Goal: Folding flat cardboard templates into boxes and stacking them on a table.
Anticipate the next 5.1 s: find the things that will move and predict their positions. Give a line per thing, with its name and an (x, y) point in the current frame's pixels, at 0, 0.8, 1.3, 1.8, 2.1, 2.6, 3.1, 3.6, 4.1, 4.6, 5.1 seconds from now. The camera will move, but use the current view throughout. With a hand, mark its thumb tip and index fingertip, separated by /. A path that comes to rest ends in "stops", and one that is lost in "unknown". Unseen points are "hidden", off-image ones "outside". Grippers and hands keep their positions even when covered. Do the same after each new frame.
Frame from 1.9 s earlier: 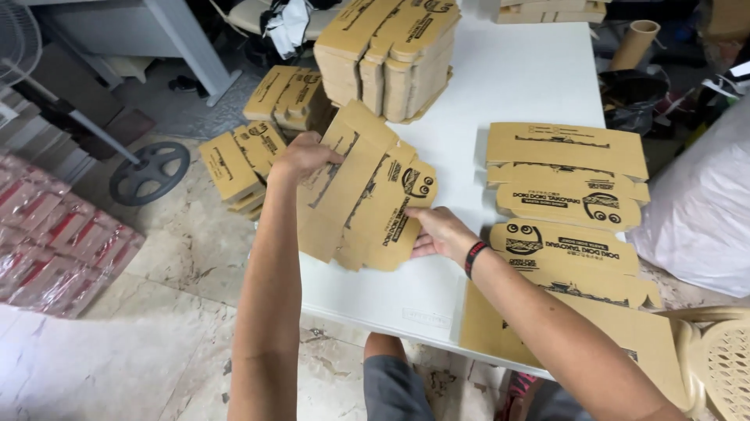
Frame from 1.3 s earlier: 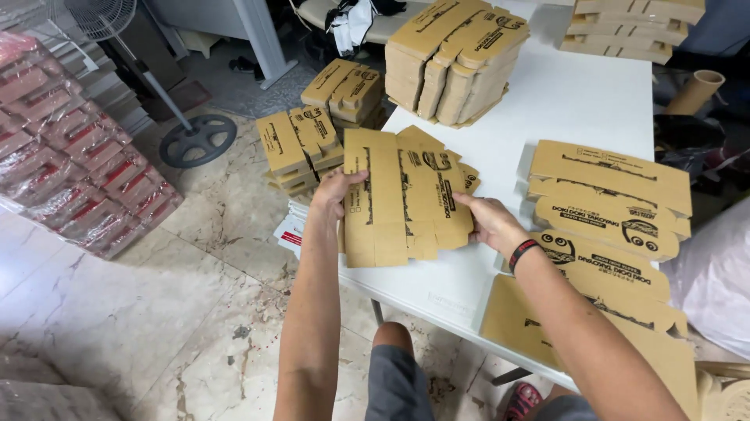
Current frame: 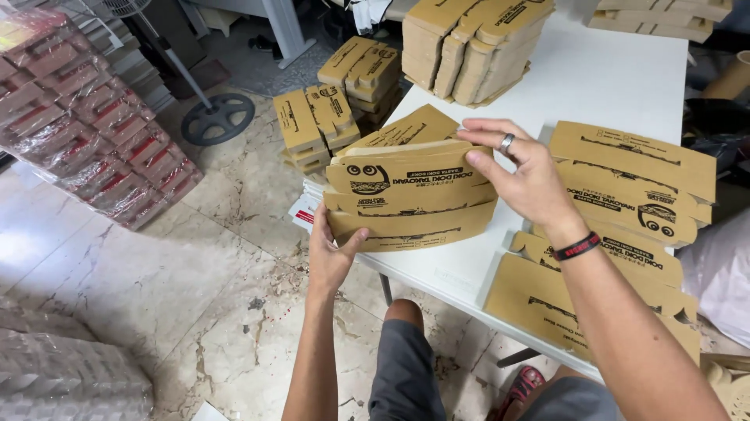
bundle of flat brown printed cardboard templates: (410, 196) (419, 197) (424, 198) (415, 197) (407, 198) (403, 196) (378, 247) (366, 412) (419, 417) outside outside
left hand: (372, 233)/(334, 191) (371, 242)/(338, 208) (371, 241)/(337, 209) (368, 241)/(336, 210) (367, 241)/(318, 201) (361, 242)/(337, 211) (288, 298)/(270, 242) (328, 390)/(330, 399) (368, 375)/(372, 362) (405, 321)/(397, 357) (404, 331)/(383, 365)
right hand: (470, 155)/(462, 131) (491, 139)/(486, 132) (507, 150)/(498, 146) (500, 205)/(509, 144) (472, 208)/(489, 169) (382, 195)/(369, 108) (385, 247)/(440, 228) (397, 373)/(407, 362) (410, 344)/(419, 344) (404, 373)/(433, 376) (402, 378)/(429, 368)

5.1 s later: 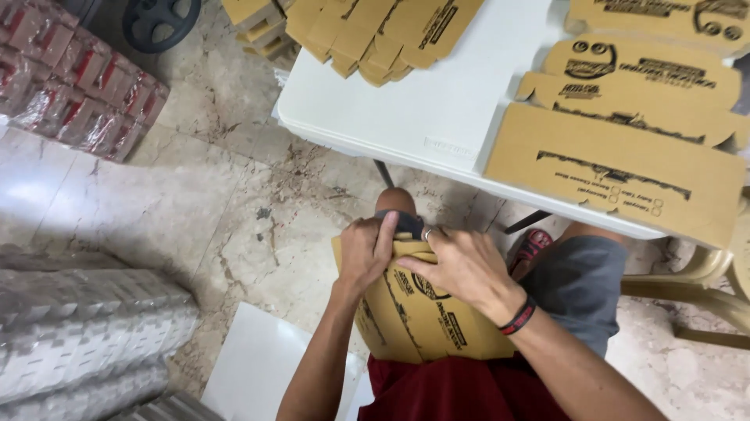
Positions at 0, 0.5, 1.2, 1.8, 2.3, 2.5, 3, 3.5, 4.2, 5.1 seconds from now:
bundle of flat brown printed cardboard templates: (420, 302) (430, 301) (433, 302) (431, 314) (432, 315) (436, 310) (434, 306) (437, 306) (432, 303) (431, 303)
left hand: (398, 216)/(382, 252) (378, 213)/(382, 247) (367, 229)/(368, 268) (329, 251)/(347, 288) (328, 258)/(346, 292) (333, 255)/(349, 291) (334, 252)/(349, 287) (334, 250)/(348, 287) (337, 249)/(349, 285) (340, 251)/(351, 284)
right hand: (401, 263)/(429, 249) (397, 267)/(426, 252) (421, 280)/(427, 241) (481, 328)/(467, 318) (484, 321)/(464, 286) (483, 302)/(465, 285) (483, 334)/(461, 294) (481, 311)/(464, 287) (474, 319)/(460, 287) (469, 321)/(456, 289)

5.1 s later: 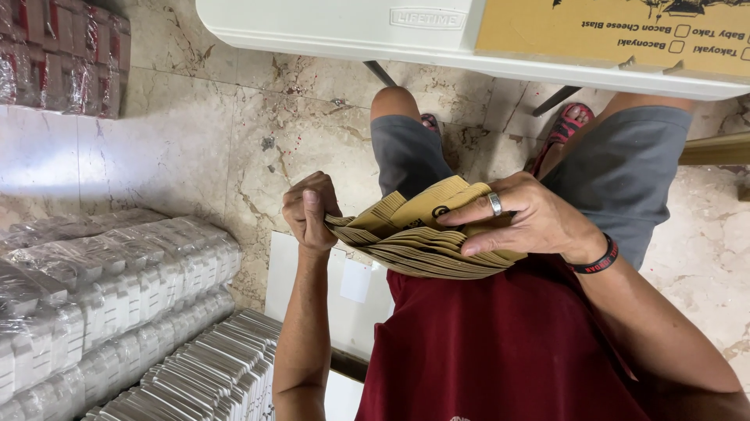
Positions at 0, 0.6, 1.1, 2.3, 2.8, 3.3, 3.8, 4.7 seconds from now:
left hand: (311, 191)/(336, 223) (310, 192)/(338, 225) (312, 192)/(339, 225) (312, 190)/(339, 223) (318, 192)/(326, 221) (318, 191)/(326, 220) (321, 190)/(328, 218) (325, 181)/(338, 209)
right hand: (466, 250)/(446, 218) (474, 236)/(452, 215) (476, 231)/(455, 213) (461, 262)/(441, 213) (465, 249)/(430, 211) (450, 260)/(432, 208) (449, 258)/(423, 216) (448, 235)/(434, 230)

